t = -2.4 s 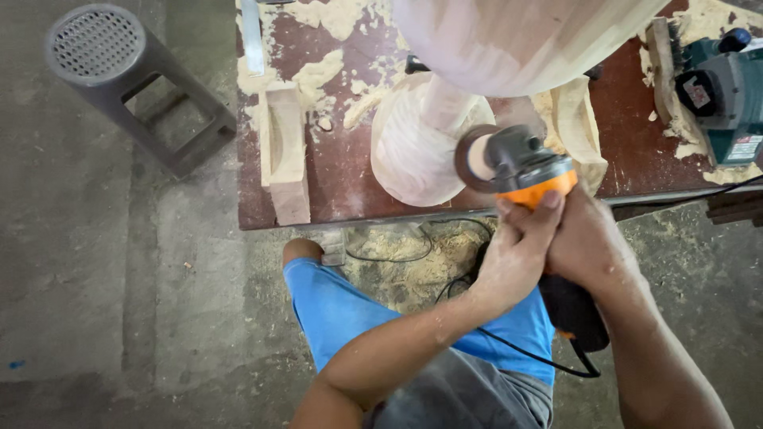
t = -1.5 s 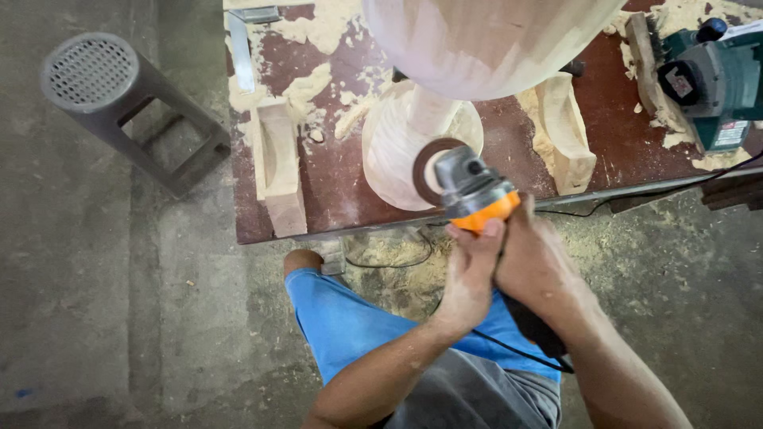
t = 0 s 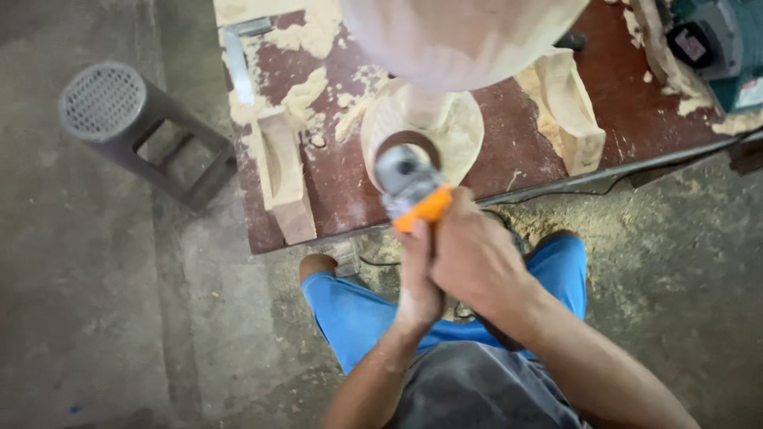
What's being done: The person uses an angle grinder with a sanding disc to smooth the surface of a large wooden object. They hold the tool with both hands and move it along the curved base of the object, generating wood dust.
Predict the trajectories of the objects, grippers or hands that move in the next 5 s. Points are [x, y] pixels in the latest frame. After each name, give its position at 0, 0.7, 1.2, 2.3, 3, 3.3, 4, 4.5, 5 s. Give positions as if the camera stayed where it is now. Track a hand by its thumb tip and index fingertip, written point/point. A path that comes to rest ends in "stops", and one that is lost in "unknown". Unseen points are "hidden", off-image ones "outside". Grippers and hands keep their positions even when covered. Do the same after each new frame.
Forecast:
orange and black angle grinder: [424, 211] [507, 231] [406, 229] [454, 256] [415, 245] [443, 257] [504, 258] [420, 262] [446, 257]
left hand: [415, 227]/[434, 200] [507, 242]/[521, 237] [395, 245]/[422, 216] [447, 274]/[464, 238] [392, 266]/[442, 230] [426, 279]/[463, 240] [509, 271]/[516, 249] [398, 276]/[429, 244] [429, 276]/[457, 237]
right hand: [416, 231]/[459, 206] [473, 243]/[533, 229] [411, 249]/[439, 221] [451, 269]/[479, 240] [416, 256]/[441, 226] [433, 264]/[466, 229] [478, 265]/[514, 238] [416, 275]/[446, 237] [437, 268]/[468, 242]

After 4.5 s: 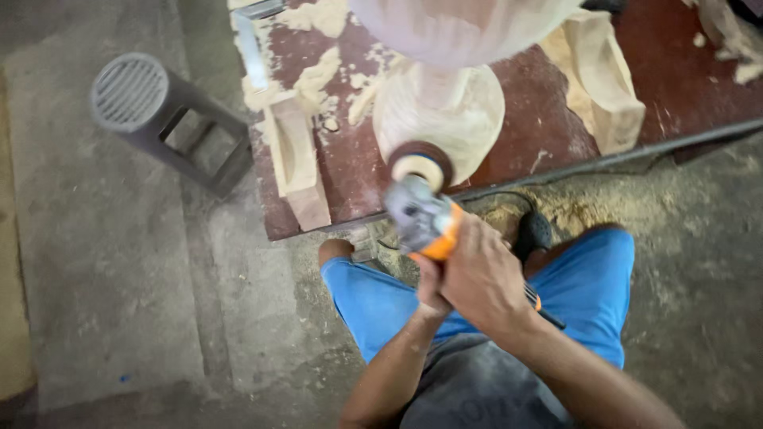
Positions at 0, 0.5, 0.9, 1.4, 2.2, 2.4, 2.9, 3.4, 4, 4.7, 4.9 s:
orange and black angle grinder: [438, 241] [464, 236] [516, 232] [437, 219] [540, 238] [507, 239] [451, 220] [521, 244] [432, 245] [527, 221] [472, 248]
left hand: [414, 254]/[448, 223] [446, 254]/[477, 215] [515, 241]/[528, 215] [412, 239]/[463, 207] [537, 249]/[554, 234] [504, 254]/[515, 217] [434, 234]/[462, 198] [518, 256]/[528, 228] [421, 270]/[441, 226] [532, 236]/[531, 221] [468, 261]/[473, 229]
right hand: [432, 253]/[464, 215] [454, 247]/[489, 220] [489, 242]/[540, 215] [440, 234]/[466, 208] [501, 238]/[560, 222] [487, 248]/[530, 213] [447, 239]/[479, 207] [485, 247]/[536, 227] [434, 255]/[453, 220] [492, 222]/[538, 202] [460, 255]/[486, 226]

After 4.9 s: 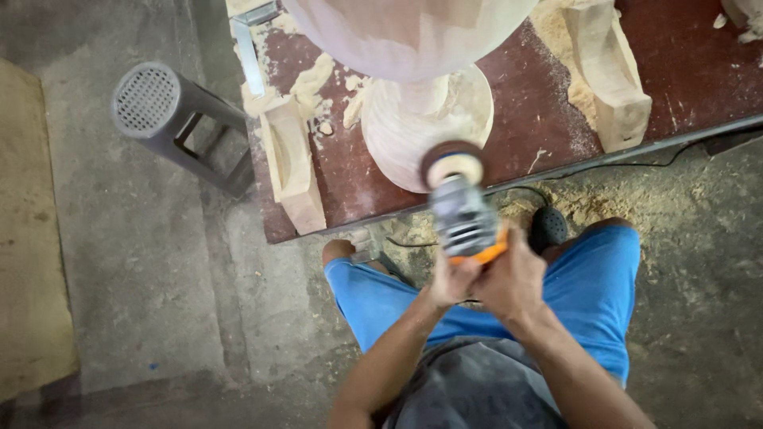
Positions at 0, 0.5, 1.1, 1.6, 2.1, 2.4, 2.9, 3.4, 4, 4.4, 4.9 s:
orange and black angle grinder: [479, 249] [458, 245] [530, 202] [405, 228] [493, 237] [539, 204] [426, 223] [509, 213] [555, 162] [469, 216] [548, 183]
left hand: [474, 263]/[481, 229] [456, 265]/[467, 226] [536, 219]/[538, 204] [383, 259]/[428, 216] [496, 250]/[505, 218] [548, 215]/[558, 197] [419, 246]/[444, 200] [510, 222]/[523, 198] [565, 175]/[564, 162] [465, 231]/[471, 197] [551, 197]/[564, 181]
right hand: [467, 257]/[494, 226] [449, 260]/[475, 222] [488, 210]/[538, 189] [413, 244]/[432, 217] [478, 255]/[507, 205] [506, 216]/[550, 189] [438, 236]/[455, 205] [492, 231]/[523, 192] [512, 176]/[554, 150] [471, 231]/[493, 190] [511, 202]/[565, 171]

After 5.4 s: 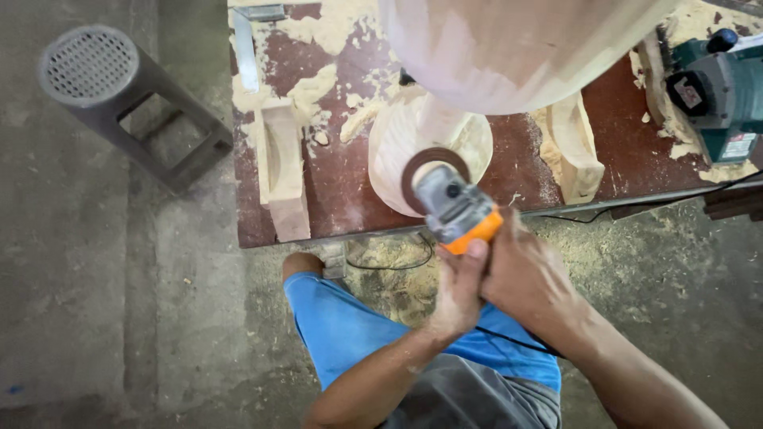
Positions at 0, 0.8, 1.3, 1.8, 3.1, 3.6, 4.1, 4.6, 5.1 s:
orange and black angle grinder: [475, 234] [533, 226] [496, 160] [558, 149] [466, 145] [582, 173] [478, 165] [464, 151] [567, 195]
left hand: [477, 245]/[488, 222] [562, 250]/[567, 236] [525, 219]/[531, 179] [581, 164]/[573, 168] [473, 169]/[494, 155] [606, 200]/[588, 191] [501, 204]/[500, 183] [482, 174]/[492, 167] [594, 226]/[590, 213]
right hand: [456, 252]/[500, 223] [502, 251]/[519, 219] [455, 196]/[474, 184] [528, 174]/[543, 170] [427, 176]/[463, 175] [544, 194]/[568, 197] [441, 197]/[475, 186] [427, 179]/[466, 176] [528, 210]/[555, 214]

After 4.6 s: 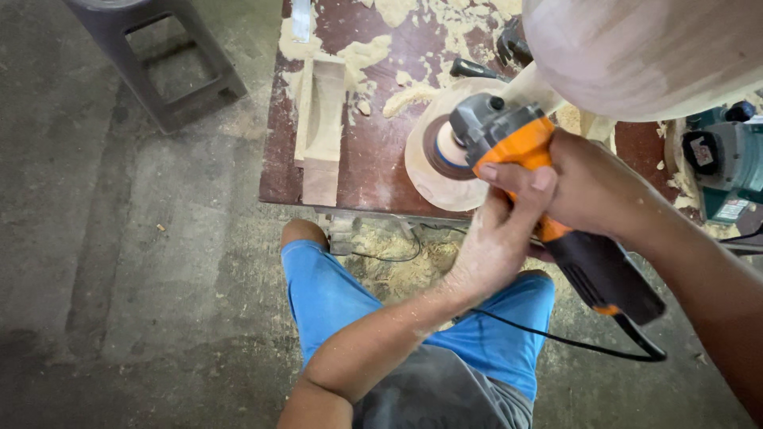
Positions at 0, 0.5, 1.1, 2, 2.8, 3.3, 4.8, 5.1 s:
orange and black angle grinder: [522, 153] [604, 219] [519, 140] [604, 194] [567, 211] [586, 214] [585, 194] [612, 183]
left hand: [546, 178]/[537, 177] [639, 252]/[614, 241] [544, 164]/[535, 164] [637, 223]/[594, 202] [590, 246]/[571, 256] [603, 257]/[583, 246] [613, 229]/[587, 222] [648, 218]/[608, 201]
right hand: [481, 171]/[511, 179] [565, 226]/[581, 236] [486, 160]/[508, 167] [568, 206]/[582, 204] [538, 227]/[558, 209] [553, 227]/[560, 226] [544, 211]/[567, 217] [577, 196]/[589, 194]

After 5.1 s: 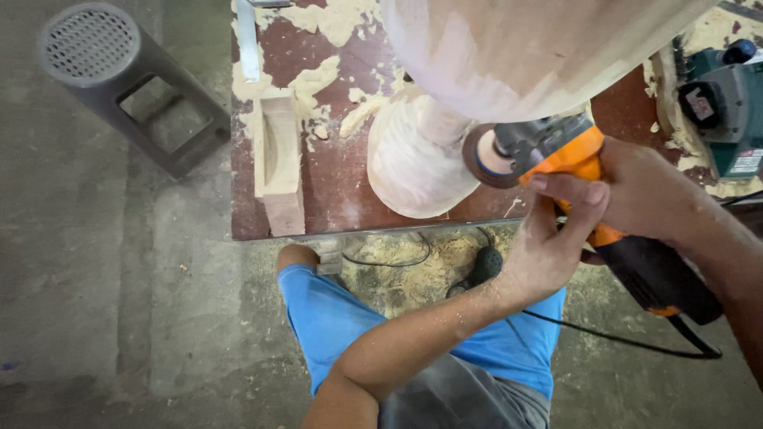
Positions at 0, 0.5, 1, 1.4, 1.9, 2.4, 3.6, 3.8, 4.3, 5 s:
orange and black angle grinder: [570, 161] [535, 178] [558, 174] [560, 159] [566, 142] [565, 138] [569, 128] [560, 123] [563, 124] [582, 141]
left hand: [602, 195]/[576, 178] [569, 215]/[548, 188] [594, 211]/[560, 200] [587, 195]/[565, 186] [598, 170]/[579, 166] [590, 164]/[582, 157] [584, 153]/[576, 166] [573, 146]/[566, 162] [579, 144]/[563, 160] [600, 168]/[586, 181]
right hand: [535, 181]/[557, 173] [506, 210]/[537, 180] [525, 197]/[547, 191] [522, 187]/[544, 178] [534, 166]/[555, 167] [534, 161]/[554, 159] [531, 150]/[553, 149] [524, 146]/[546, 145] [526, 149]/[550, 153] [546, 158]/[561, 159]

